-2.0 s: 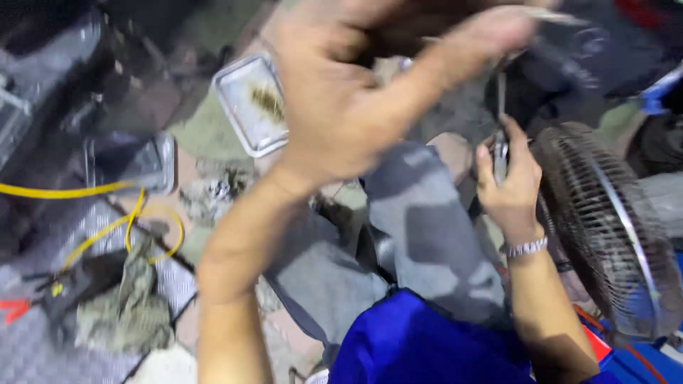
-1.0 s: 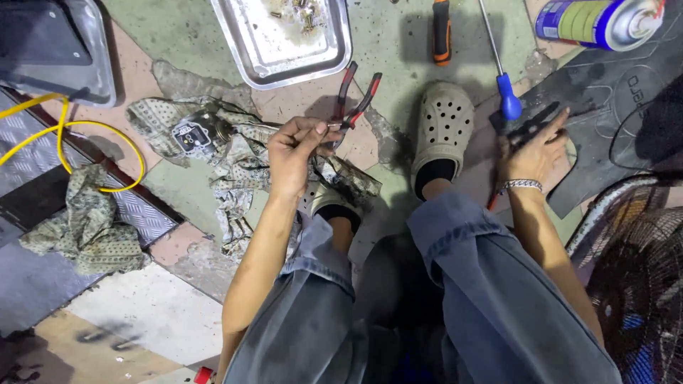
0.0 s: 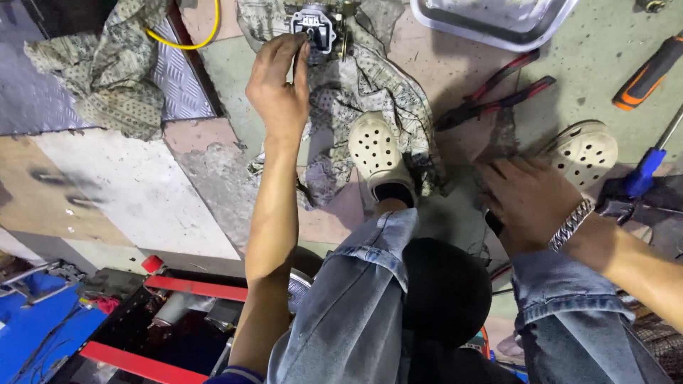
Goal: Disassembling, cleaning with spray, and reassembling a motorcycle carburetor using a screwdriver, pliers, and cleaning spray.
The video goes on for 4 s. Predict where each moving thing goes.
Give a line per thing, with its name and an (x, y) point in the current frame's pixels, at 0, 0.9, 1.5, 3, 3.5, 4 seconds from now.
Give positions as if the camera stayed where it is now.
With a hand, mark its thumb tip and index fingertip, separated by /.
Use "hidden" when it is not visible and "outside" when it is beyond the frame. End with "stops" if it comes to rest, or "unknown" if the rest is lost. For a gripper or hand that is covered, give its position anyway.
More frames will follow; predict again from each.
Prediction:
silver carburetor body: (316, 31) (320, 36) (325, 54) (540, 166) (547, 165) (549, 165)
orange and black screwdriver: (649, 73) (649, 73) (634, 84) outside outside outside
left hand: (306, 47)/(301, 38) (322, 69)/(299, 9) (348, 73)/(315, 20) (537, 183)/(533, 121) (529, 182)/(539, 124) (519, 187)/(541, 125)
right hand: (486, 198)/(475, 160) (521, 180)/(526, 149) outside outside (660, 227)/outside (647, 246)/outside

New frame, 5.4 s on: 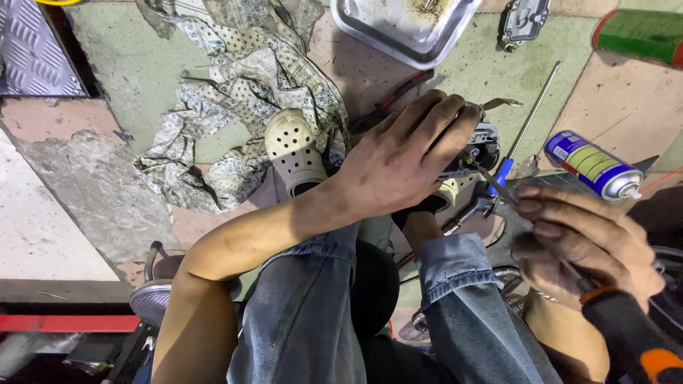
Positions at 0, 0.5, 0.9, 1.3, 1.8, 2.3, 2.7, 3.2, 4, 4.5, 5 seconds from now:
silver carburetor body: (473, 146) (473, 147) (472, 148) (474, 148) (474, 146) (472, 145) (464, 137) (426, 124) (382, 94) (384, 85) (385, 85)
orange and black screwdriver: (592, 290) (601, 286) (599, 282) (610, 276) (624, 276) (630, 277) (613, 262) (527, 242) (471, 205) (476, 186) (479, 180)
left hand: (444, 140)/(473, 113) (449, 140)/(471, 116) (446, 141)/(472, 114) (452, 143)/(475, 117) (453, 142)/(476, 114) (453, 136)/(472, 112) (454, 132)/(462, 107) (414, 115)/(422, 93) (364, 97)/(372, 60) (374, 77)/(390, 62) (374, 76)/(393, 60)
right hand: (532, 250)/(532, 231) (570, 222)/(529, 210) (555, 248)/(546, 219) (539, 272)/(546, 226) (578, 266)/(560, 228) (631, 257)/(571, 234) (533, 220)/(562, 205) (488, 270)/(478, 201) (468, 233)/(472, 190) (479, 201)/(487, 176) (485, 192)/(488, 174)

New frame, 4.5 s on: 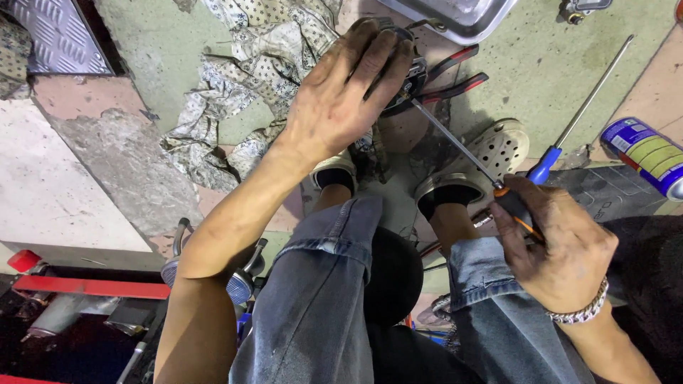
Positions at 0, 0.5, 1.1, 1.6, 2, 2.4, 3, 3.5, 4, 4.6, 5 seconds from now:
left hand: (389, 64)/(407, 46) (390, 62)/(410, 44) (391, 70)/(413, 47) (389, 73)/(415, 49) (388, 76)/(418, 49) (397, 76)/(422, 50) stops
right hand: (502, 206)/(513, 179) (510, 197)/(515, 177) (529, 201)/(517, 171) (528, 201)/(515, 172) (525, 203)/(510, 175) (526, 207)/(517, 180) (528, 206)/(519, 175) (530, 207)/(518, 176) (527, 203)/(519, 178) (529, 210)/(518, 176) (515, 207)/(518, 181)

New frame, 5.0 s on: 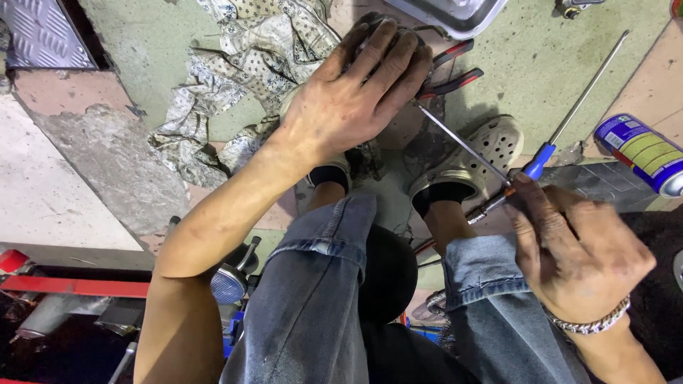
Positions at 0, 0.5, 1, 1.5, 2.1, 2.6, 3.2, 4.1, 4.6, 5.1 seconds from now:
silver carburetor body: (399, 59) (388, 49) (389, 48) (387, 54) (392, 48) (279, 4) outside outside stops
orange and black screwdriver: (509, 187) (483, 196) (483, 197) (490, 194) (482, 209) (456, 148) (423, 123) (461, 109) stops
left hand: (399, 72)/(425, 46) (400, 71)/(426, 48) (400, 69)/(427, 48) (394, 81)/(423, 59) (396, 78)/(430, 56) (302, 13)/outside (279, 18)/outside outside unknown
right hand: (522, 205)/(525, 178) (479, 228)/(505, 205) (482, 248)/(485, 218) (509, 208)/(503, 218) (492, 228)/(480, 220) (456, 162)/(470, 135) (430, 124)/(426, 110) (537, 167)/(544, 159) (526, 161)/(531, 157) (577, 139)/(577, 126)

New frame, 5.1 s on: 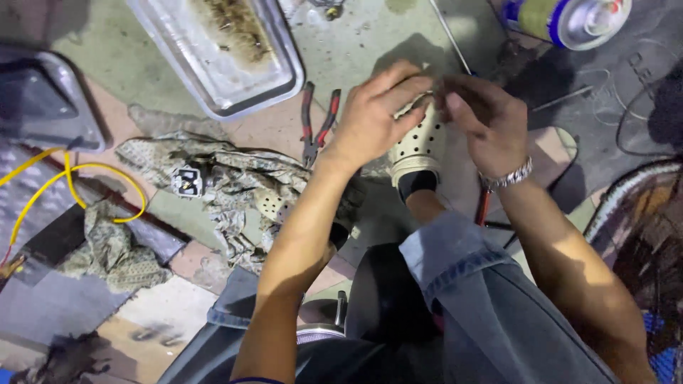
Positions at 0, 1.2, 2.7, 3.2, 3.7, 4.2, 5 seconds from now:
blue spray can with red straw: (563, 18) (563, 18) (492, 156) (490, 154) (491, 155) (491, 159) (491, 162)
small brass jet: hidden (456, 79) (417, 38) (421, 43) (421, 35) (414, 39) (412, 43)
left hand: (422, 101)/(428, 80) (450, 97)/(439, 73) (398, 44)/(402, 22) (404, 47)/(404, 26) (418, 48)/(408, 25) (404, 50)/(397, 28) (405, 53)/(396, 32)
right hand: (453, 103)/(452, 86) (469, 92)/(463, 90) (463, 164)/(523, 106) (458, 165)/(515, 102) (459, 167)/(516, 104) (461, 165)/(522, 102) (461, 168)/(524, 104)

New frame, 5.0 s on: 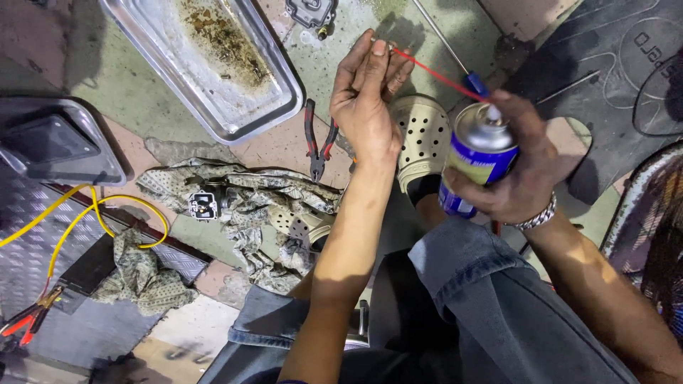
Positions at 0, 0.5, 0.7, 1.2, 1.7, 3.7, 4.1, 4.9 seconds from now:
metal air blow gun: hidden hidden hidden hidden hidden (504, 133) (518, 123) (589, 224)
blue spray can with red straw: (477, 159) (452, 147) (449, 145) (445, 149) (446, 149) hidden hidden hidden
small brass jet: (384, 45) (376, 31) (376, 30) (372, 38) (372, 42) hidden hidden (550, 71)
left hand: (377, 57)/(368, 36) (394, 52)/(359, 21) (394, 52)/(361, 21) (389, 59)/(358, 30) (389, 60)/(358, 32) (407, 71)/(398, 59) (436, 88)/(434, 75) (541, 86)/(545, 60)
right hand: (452, 165)/(505, 95) (438, 143)/(497, 73) (441, 137)/(497, 71) (435, 136)/(486, 71) (435, 135)/(486, 70) unknown

